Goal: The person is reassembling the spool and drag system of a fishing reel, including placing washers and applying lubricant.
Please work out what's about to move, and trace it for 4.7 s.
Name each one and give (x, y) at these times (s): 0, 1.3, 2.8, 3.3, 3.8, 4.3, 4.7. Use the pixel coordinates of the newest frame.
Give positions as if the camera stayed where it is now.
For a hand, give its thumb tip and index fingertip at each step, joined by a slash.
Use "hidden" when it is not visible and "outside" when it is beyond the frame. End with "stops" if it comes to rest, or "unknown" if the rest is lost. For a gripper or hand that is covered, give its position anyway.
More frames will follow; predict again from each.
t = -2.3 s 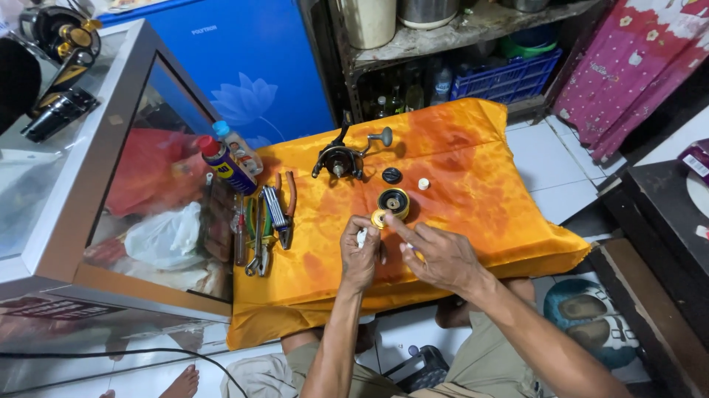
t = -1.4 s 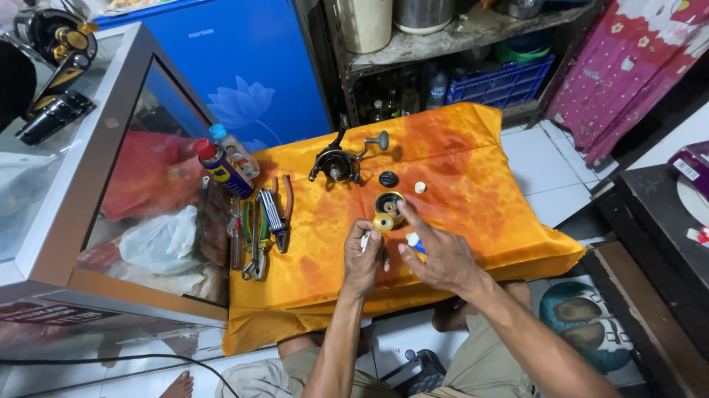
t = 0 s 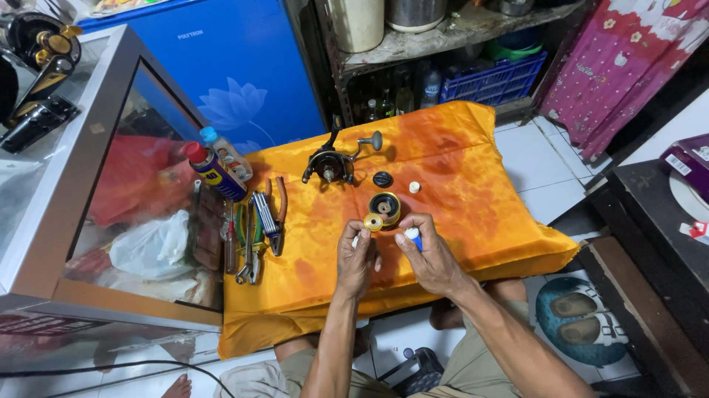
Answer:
small round drag washer: (373, 222) (377, 226) hidden hidden (387, 237) (383, 239) (380, 241)
blue lubricant tube with white tip: (414, 239) (410, 248) (410, 258) (404, 263) (399, 268) (405, 274) (410, 266)
crumpled white tissue: (356, 241) (362, 243) (363, 244) (365, 244) (365, 258) stops
left hand: (364, 227)/(367, 228) (375, 231)/(378, 231) (374, 228)/(378, 228) (377, 228)/(380, 227) (377, 243)/(381, 243) (373, 239)/(378, 241) (370, 245)/(373, 246)
right hand: (402, 236)/(400, 226) (394, 248)/(378, 219) (393, 248)/(372, 225) (396, 246)/(379, 222) (394, 264)/(376, 237) (397, 269)/(379, 245) (398, 264)/(385, 233)

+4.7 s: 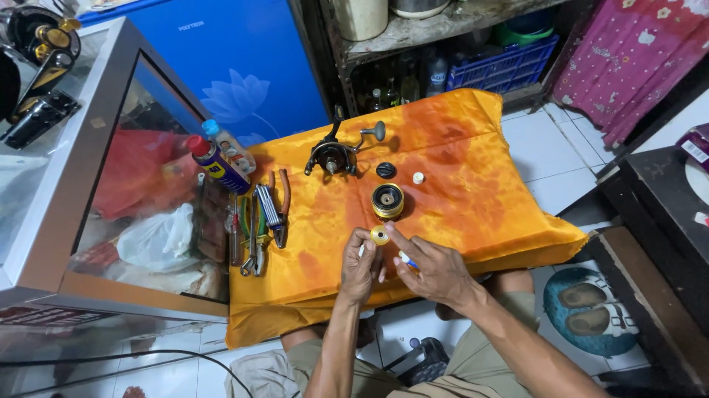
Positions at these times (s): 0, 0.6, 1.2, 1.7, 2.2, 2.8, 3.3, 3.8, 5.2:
blue lubricant tube with white tip: (409, 261) (409, 253) (420, 239) (410, 258) (412, 258) (419, 266) (429, 260) (428, 263) (412, 266)
crumpled white tissue: (361, 251) (365, 246) (368, 251) (363, 248) (366, 245) (373, 243) (380, 247) (380, 248) (366, 245)
left hand: (370, 240)/(373, 240) (382, 233)/(379, 222) (381, 242)/(383, 225) (383, 246)/(381, 225) (384, 239)/(383, 228) (391, 232)/(390, 222) (372, 224)/(386, 220) (362, 224)/(387, 221) (393, 241)/(380, 220)
right hand: (398, 258)/(383, 228) (396, 246)/(385, 228) (397, 239)/(394, 231) (389, 254)/(381, 238) (401, 257)/(384, 232) (402, 275)/(391, 239) (410, 264)/(397, 232) (409, 265)/(401, 235) (396, 273)/(392, 229)

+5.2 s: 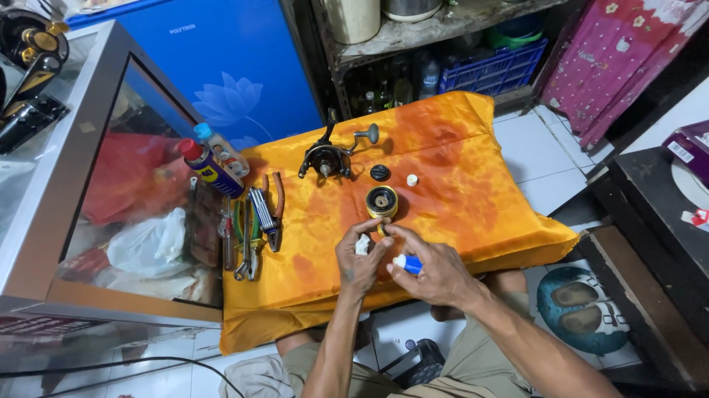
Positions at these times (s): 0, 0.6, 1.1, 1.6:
blue lubricant tube with white tip: (409, 264) (416, 262) (423, 254) (421, 259)
crumpled white tissue: (362, 244) (366, 246) (367, 248) (376, 249)
left hand: (390, 240)/(377, 219) (396, 241)/(384, 224) (397, 239)/(388, 221) (358, 233)/(379, 220)
right hand: (393, 272)/(389, 228) (398, 270)/(389, 231) (408, 262)/(392, 237) (398, 264)/(397, 240)

